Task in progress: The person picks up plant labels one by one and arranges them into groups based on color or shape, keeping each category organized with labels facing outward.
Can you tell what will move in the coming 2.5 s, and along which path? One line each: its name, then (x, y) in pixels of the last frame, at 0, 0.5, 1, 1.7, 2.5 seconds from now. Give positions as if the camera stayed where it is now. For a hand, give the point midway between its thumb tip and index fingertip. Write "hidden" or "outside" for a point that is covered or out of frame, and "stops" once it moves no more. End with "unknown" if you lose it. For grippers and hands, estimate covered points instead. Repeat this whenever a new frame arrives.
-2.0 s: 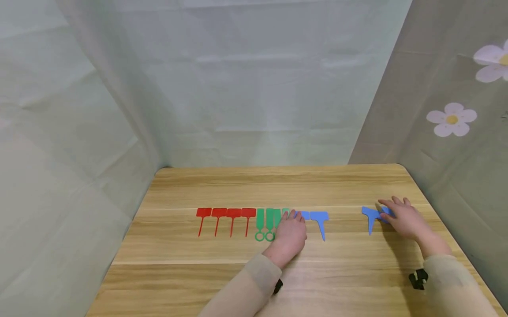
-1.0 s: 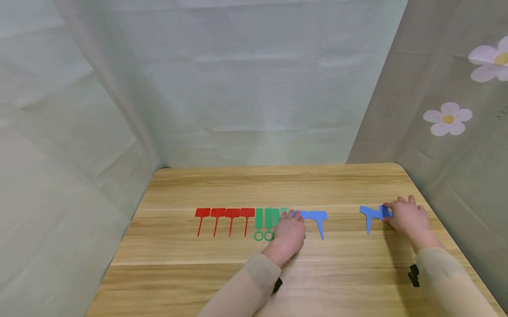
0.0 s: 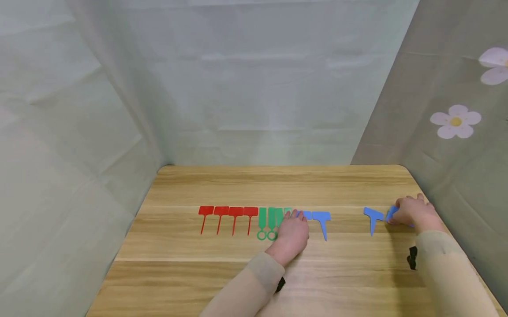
blue T-shaped plant label: (395, 214) (398, 213) (401, 212) (394, 203) (369, 206)

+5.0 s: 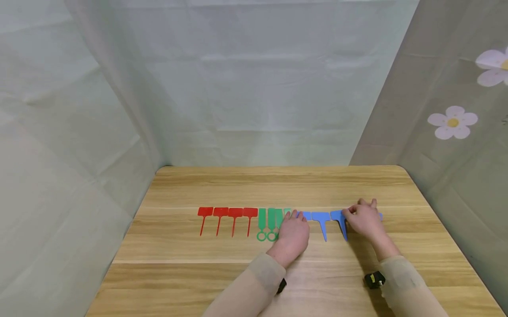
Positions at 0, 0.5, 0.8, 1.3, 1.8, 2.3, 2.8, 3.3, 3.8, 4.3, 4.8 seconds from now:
left hand: (296, 227) (297, 226) (297, 226) (297, 227) (302, 226) (314, 227) (318, 226) (317, 228) stops
right hand: (338, 214) (339, 216) (340, 216) (344, 212) (346, 210) (371, 210) (370, 211) (370, 210) (363, 215) stops

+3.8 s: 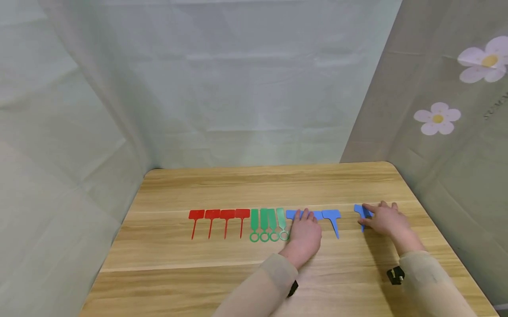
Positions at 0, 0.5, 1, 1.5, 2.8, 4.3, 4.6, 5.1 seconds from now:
blue T-shaped plant label: (364, 213) (363, 213) (362, 212) (362, 211) (362, 210) (351, 216) stops
right hand: (354, 212) (354, 215) (355, 214) (356, 214) (354, 212) (343, 210) stops

